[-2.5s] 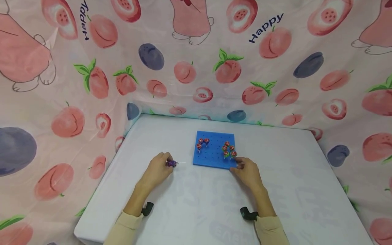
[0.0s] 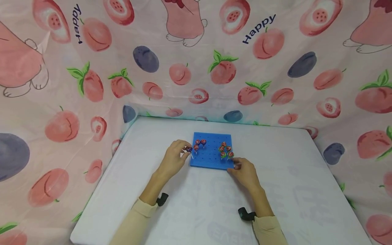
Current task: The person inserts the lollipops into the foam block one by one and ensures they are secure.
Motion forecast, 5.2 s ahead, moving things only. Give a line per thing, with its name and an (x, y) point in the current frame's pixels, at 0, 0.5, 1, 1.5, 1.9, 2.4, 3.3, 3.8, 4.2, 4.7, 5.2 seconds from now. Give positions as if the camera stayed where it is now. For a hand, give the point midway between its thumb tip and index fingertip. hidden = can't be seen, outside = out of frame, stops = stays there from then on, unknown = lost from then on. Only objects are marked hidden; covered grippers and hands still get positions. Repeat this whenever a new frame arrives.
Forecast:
purple-wrapped lollipop: (188, 149) (191, 150) (193, 150) stops
left hand: (191, 150) (195, 151) (197, 151) (197, 151) (197, 151) (198, 153) (199, 153) (194, 150) (190, 153) (183, 157) (177, 161)

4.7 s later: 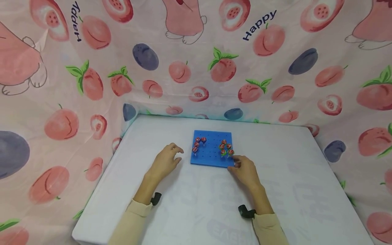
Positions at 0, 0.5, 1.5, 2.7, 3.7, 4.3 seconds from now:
purple-wrapped lollipop: hidden hidden (169, 163) (173, 159) (185, 149) (191, 147)
left hand: (183, 156) (177, 159) (172, 166) (177, 161) (190, 152) (197, 149)

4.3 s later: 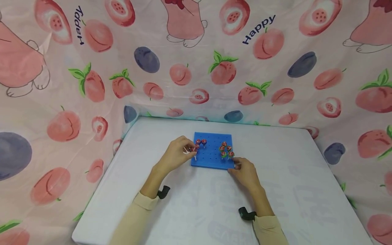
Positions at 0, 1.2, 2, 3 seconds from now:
purple-wrapped lollipop: (192, 149) (201, 149) (203, 150) (203, 152)
left hand: (197, 151) (206, 151) stops

